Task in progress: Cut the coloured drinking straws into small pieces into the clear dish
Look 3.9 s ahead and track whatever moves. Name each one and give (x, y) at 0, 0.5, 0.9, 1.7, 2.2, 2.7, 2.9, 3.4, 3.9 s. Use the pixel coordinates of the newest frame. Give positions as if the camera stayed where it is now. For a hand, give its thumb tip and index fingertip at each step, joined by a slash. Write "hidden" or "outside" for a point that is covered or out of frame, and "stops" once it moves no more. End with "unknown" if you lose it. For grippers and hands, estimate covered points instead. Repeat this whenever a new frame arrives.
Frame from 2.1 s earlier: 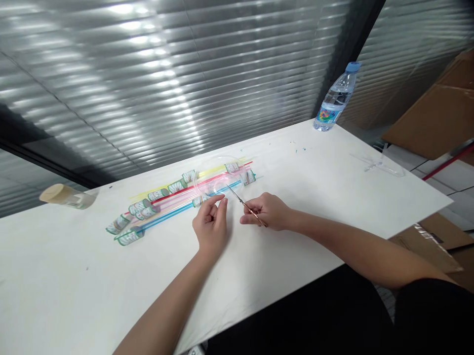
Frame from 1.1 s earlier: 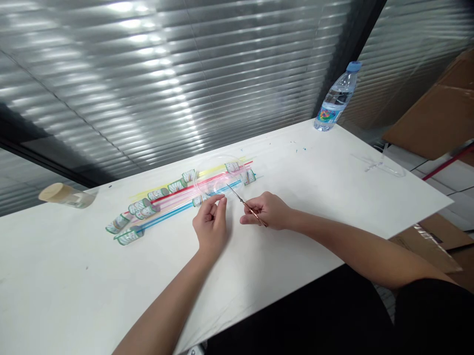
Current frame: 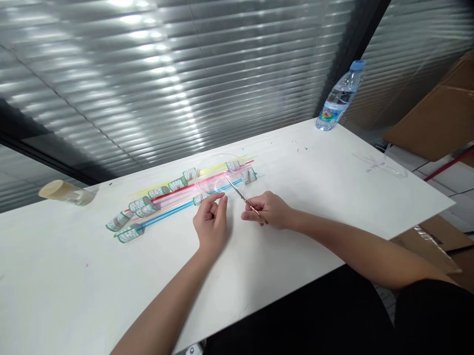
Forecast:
transparent drinking straw: (227, 193) (229, 195) (230, 195) (229, 194) (229, 195) (228, 195) (229, 194) (224, 193) (214, 192)
left hand: (224, 199)/(225, 197) (227, 200)/(227, 198) (228, 200)/(228, 198) (228, 200)/(227, 197) (227, 199)/(227, 197) (226, 199)/(227, 198) (226, 198)/(227, 197) (223, 197)/(224, 197) (213, 197)/(213, 197)

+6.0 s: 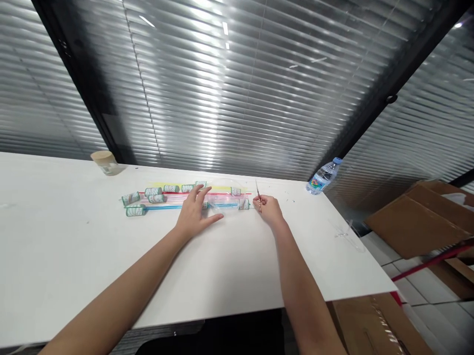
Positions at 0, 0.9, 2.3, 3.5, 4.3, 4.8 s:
small metal scissors: hidden (251, 199) hidden (257, 198) (257, 198) (267, 196)
clear plastic dish: (224, 201) (231, 226) (233, 233) stops
blue drinking straw: (178, 207) (178, 207) (178, 207) (210, 203) stops
green and white label sleeve: (244, 204) (244, 204) hidden (290, 197) stops
green and white label sleeve: hidden hidden hidden (199, 203) (198, 206) (183, 204)
left hand: (221, 214)/(211, 188) (212, 235)/(218, 205) (205, 211)/(208, 211) (202, 203)/(205, 200) (202, 206)/(205, 204) (188, 204)/(191, 202)

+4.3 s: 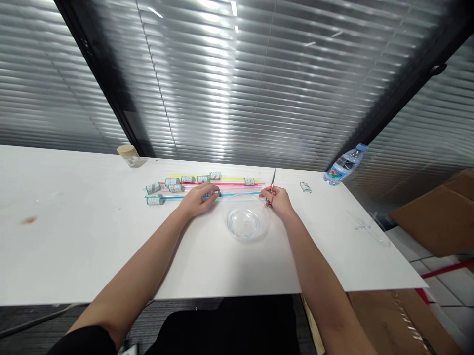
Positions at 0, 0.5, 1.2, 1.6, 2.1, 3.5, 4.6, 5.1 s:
small metal scissors: (271, 188) (281, 186) (295, 185) (289, 187) (287, 186) (278, 187) (275, 187) (269, 189)
blue drinking straw: (224, 194) (221, 192) (235, 176) (228, 197) (228, 195) (218, 196) stops
green and white label sleeve: (155, 200) (155, 200) (155, 200) (155, 200) (158, 197) hidden hidden (127, 195)
green and white label sleeve: (153, 188) (153, 188) (153, 188) (153, 188) (153, 188) (151, 188) (137, 186) (137, 186)
green and white label sleeve: (213, 195) (199, 193) (146, 178) hidden hidden hidden (137, 180) (137, 180)
left hand: (217, 195)/(220, 193) (204, 193)/(206, 191) (143, 177)/(146, 177) (141, 180)/(129, 181) (163, 190)/(147, 185) (162, 194)/(150, 186) (144, 190)/(128, 184) (167, 188)/(158, 186)
right hand: (261, 190)/(263, 193) (270, 189)/(272, 191) (283, 184)/(284, 186) (276, 189)/(278, 190) (275, 188)/(277, 189) (267, 190)/(268, 191) (264, 191)/(266, 192) (262, 192)/(264, 195)

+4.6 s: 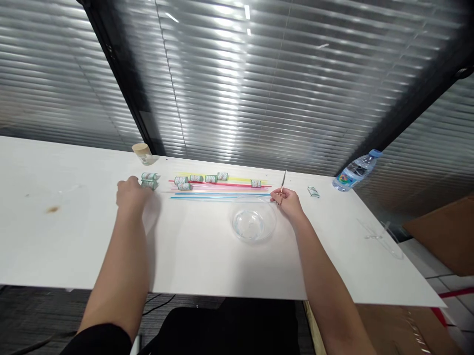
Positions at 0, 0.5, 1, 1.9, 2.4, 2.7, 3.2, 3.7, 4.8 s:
small metal scissors: (281, 189) (275, 191) (270, 186) (259, 185) (261, 185) (268, 184) (302, 183) (256, 187) (248, 194)
green and white label sleeve: (256, 183) (256, 183) (256, 183) (258, 186) (260, 186) (265, 185) (296, 186) stops
left hand: (154, 187)/(140, 180) (176, 186)/(168, 183) (179, 185)/(175, 179) (187, 191)/(183, 179) (194, 190)/(191, 184) (193, 190)/(191, 184) (195, 190)/(189, 177) (193, 190)/(185, 179) (189, 191)/(189, 187)
right hand: (270, 193)/(272, 195) (268, 194)/(270, 197) (264, 186)/(263, 184) (266, 190)/(262, 185) (269, 191)/(264, 184) (274, 190)/(270, 185) (301, 188)/(302, 183) (253, 192)/(252, 193) (255, 197)/(250, 196)

